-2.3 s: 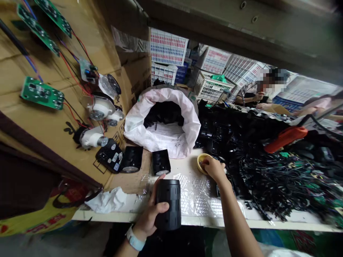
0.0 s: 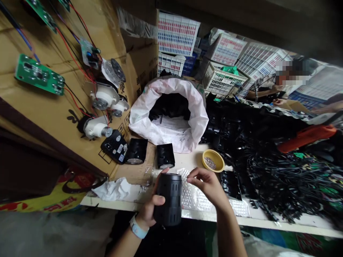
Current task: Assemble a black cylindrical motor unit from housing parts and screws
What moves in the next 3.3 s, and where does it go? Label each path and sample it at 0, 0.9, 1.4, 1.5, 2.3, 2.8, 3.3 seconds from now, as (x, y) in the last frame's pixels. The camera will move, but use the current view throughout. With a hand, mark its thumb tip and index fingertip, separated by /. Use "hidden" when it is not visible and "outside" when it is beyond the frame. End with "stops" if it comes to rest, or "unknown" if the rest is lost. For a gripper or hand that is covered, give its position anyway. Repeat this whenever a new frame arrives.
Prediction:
black cylindrical motor housing: (169, 199) (168, 204) (169, 196) (170, 196) (171, 190) (167, 194) (167, 194)
left hand: (165, 200)/(164, 171) (162, 205)/(169, 172) (164, 193)/(166, 170) (164, 192)/(167, 171) (168, 190)/(166, 171) (163, 192)/(168, 171) (162, 193)/(167, 170)
right hand: (188, 177)/(191, 180) (186, 182)/(188, 179) (202, 160)/(204, 162) (203, 160)/(206, 162) (170, 208)/(172, 204) (207, 162)/(210, 162) (213, 159)/(212, 160)

